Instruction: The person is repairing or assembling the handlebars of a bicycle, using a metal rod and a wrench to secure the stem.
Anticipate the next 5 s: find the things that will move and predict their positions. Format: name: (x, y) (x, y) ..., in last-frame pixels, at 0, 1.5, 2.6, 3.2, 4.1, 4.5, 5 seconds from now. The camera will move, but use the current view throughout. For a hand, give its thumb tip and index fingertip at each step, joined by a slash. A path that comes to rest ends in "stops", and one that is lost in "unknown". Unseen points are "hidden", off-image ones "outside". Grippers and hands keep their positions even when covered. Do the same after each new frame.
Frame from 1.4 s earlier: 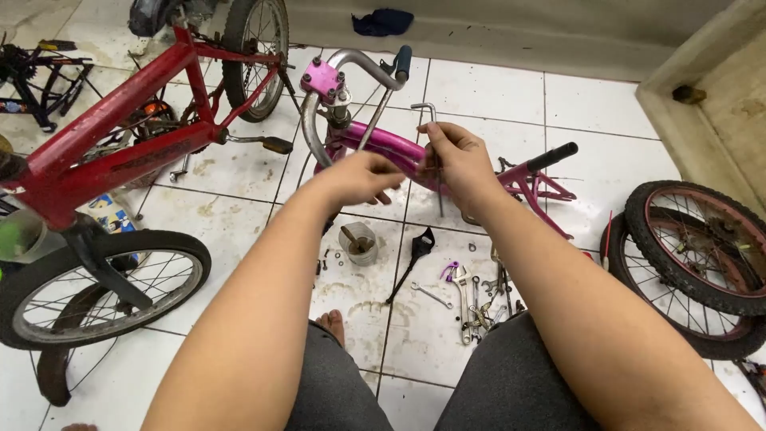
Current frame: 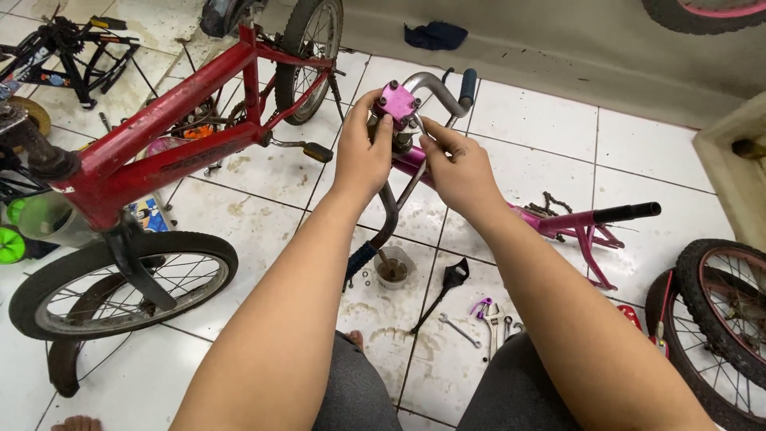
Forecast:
silver L-shaped hex key: (426, 133) (424, 129) hidden (507, 334) hidden hidden hidden
long silver L-shaped hex key: hidden hidden hidden hidden (516, 290) (468, 160) (445, 130)
metal handlebar with blue grips and pink stem clamp: (395, 114) (394, 113) (401, 111) (399, 111) (404, 109) (407, 106) (412, 111)
left hand: (388, 117)/(382, 91) (394, 111)/(384, 93) (399, 115)/(390, 93) (395, 114)/(382, 95) (401, 110)/(389, 90) (412, 109)/(392, 88) (414, 107)/(398, 94)
right hand: (424, 141)/(420, 124) (428, 140)/(422, 118) (488, 172)/(486, 168) (510, 337)/(516, 336) (510, 299)/(510, 297) (471, 170)/(460, 163) (450, 146)/(444, 131)

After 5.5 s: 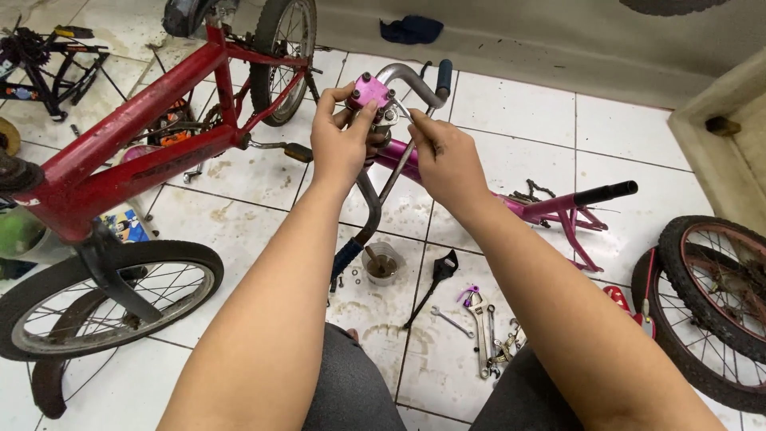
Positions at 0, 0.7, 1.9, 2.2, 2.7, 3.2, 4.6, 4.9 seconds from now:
long silver L-shaped hex key: (408, 116) (401, 119) (390, 126) (399, 141) (398, 116) (415, 50) (314, 63) (307, 87)
metal handlebar with blue grips and pink stem clamp: (371, 105) (370, 106) (369, 106) (368, 106) (367, 106) (364, 106) (359, 115) (360, 114)
left hand: (371, 102)/(357, 90) (367, 101)/(356, 90) (368, 98)/(359, 91) (366, 97)/(357, 92) (373, 97)/(358, 94) (382, 98)/(355, 92) (340, 94)/(356, 96) (339, 101)/(357, 87)
right hand: (415, 127)/(408, 109) (407, 129)/(403, 113) (395, 138)/(391, 130) (395, 131)/(381, 129) (411, 137)/(405, 121) (404, 81)/(389, 76) (366, 99)/(359, 90) (372, 105)/(365, 94)

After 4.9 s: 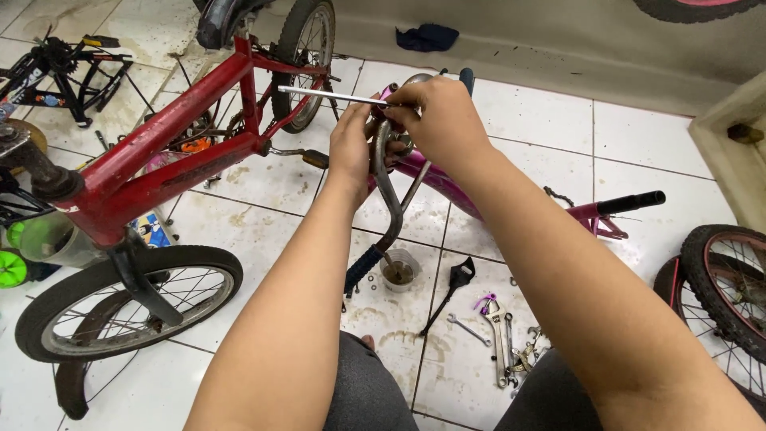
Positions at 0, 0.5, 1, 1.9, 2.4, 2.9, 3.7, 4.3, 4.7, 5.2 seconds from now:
long silver L-shaped hex key: (334, 96) (418, 45) (479, 84) (368, 172) (349, 155) (329, 116) (415, 49) (417, 135) (418, 186) (429, 196)
left hand: (364, 109)/(381, 95) (371, 105)/(380, 100) (390, 117)/(379, 101) (386, 125)/(375, 99) (400, 139)/(380, 99) (383, 99)/(382, 103) (379, 104)/(380, 98) (377, 103)/(378, 97) (377, 104)/(380, 104) (373, 98)/(372, 100)
right hand: (397, 113)/(391, 103) (403, 101)/(406, 91) (426, 115)/(419, 107) (401, 106)/(395, 109) (393, 117)/(396, 113) (393, 118)/(392, 108) (415, 110)/(407, 95) (412, 112)/(415, 109) (405, 114)/(398, 110) (416, 120)/(412, 113)

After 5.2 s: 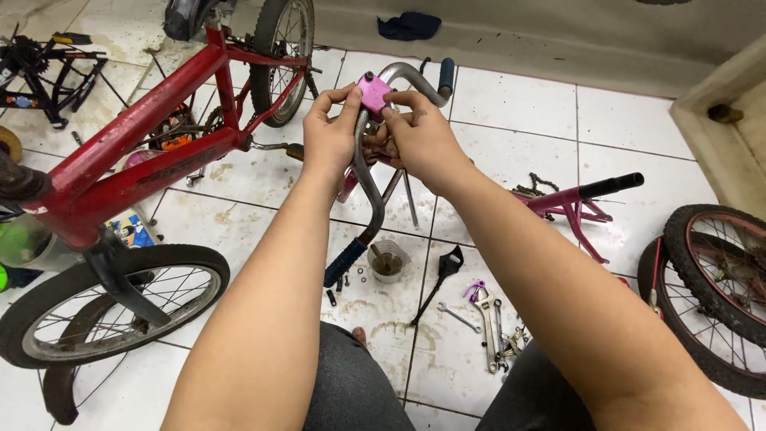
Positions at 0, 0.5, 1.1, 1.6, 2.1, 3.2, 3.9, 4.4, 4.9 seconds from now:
long silver L-shaped hex key: (408, 186) (427, 180) (400, 90) (420, 162) (382, 138) (362, 21) (443, 34) (411, 97) (396, 166)
metal handlebar with blue grips and pink stem clamp: (370, 105) (368, 105) (367, 107) (363, 105) (367, 100) (382, 97) (385, 95) (384, 96) (368, 100)
left hand: (348, 90)/(348, 91) (352, 91)/(351, 89) (349, 93)/(350, 91) (348, 92)/(349, 90) (367, 177)/(365, 173) (386, 103)/(385, 52) (392, 91)/(396, 60) (388, 95)/(400, 75) (370, 139)/(364, 115)
right hand: (391, 110)/(388, 103) (407, 93)/(399, 82) (402, 91)/(391, 85) (394, 90)/(390, 85) (400, 80)/(393, 75) (394, 68)/(403, 81) (397, 78)/(411, 46) (418, 104)/(414, 89) (395, 111)/(383, 103)

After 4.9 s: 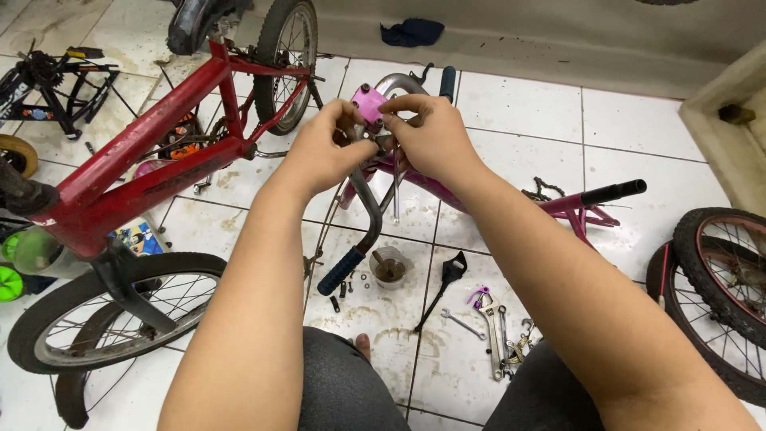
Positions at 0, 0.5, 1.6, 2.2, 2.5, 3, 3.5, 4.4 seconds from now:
long silver L-shaped hex key: (396, 177) (353, 139) (320, 95) (333, 47) (323, 46) (321, 47) (314, 48) (335, 39)
metal handlebar with blue grips and pink stem clamp: (366, 113) (360, 121) (360, 121) (357, 125) (358, 128) (361, 129) (364, 129) (369, 129)
left hand: (370, 150)/(363, 127) (349, 167)/(346, 178) (316, 90)/(293, 92) (345, 138)/(340, 106) (364, 146)/(341, 114) (364, 134)/(372, 127) (361, 124)/(376, 128) (354, 123)/(347, 104)
right hand: (394, 122)/(382, 114) (389, 125)/(371, 110) (391, 93)/(381, 88) (358, 95)/(360, 90) (353, 94)/(356, 92) (355, 94)/(359, 89) (351, 91)/(359, 83) (357, 100)/(341, 89)

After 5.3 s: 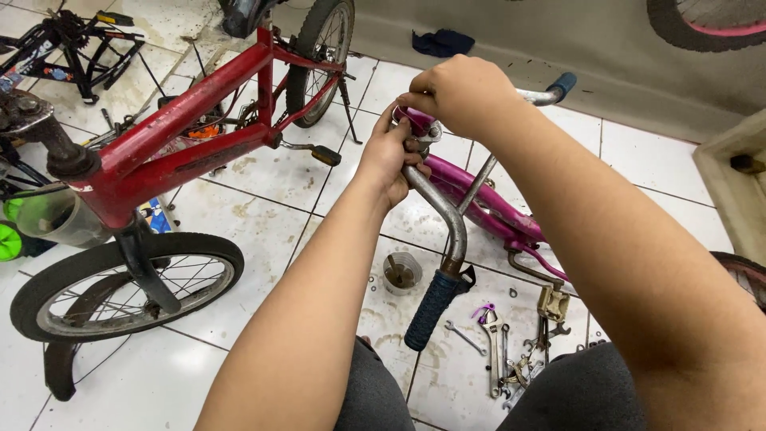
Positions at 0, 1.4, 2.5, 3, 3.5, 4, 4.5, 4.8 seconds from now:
long silver L-shaped hex key: hidden (420, 173) (352, 45) (386, 43) (396, 41) (405, 37) (424, 104) (419, 111)
left hand: (402, 119)/(405, 97) (405, 116)/(406, 100) (408, 112)/(414, 109) (406, 110)/(417, 125) (410, 111)/(418, 128) (409, 110)/(418, 129) (409, 107)/(421, 127) (409, 108)/(410, 126)
right hand: (404, 99)/(423, 101) (429, 112)/(400, 114) (401, 99)/(408, 91) (415, 94)/(389, 28) (396, 95)/(391, 68) (414, 79)/(405, 77) (426, 112)/(451, 120) (421, 121)/(428, 130)

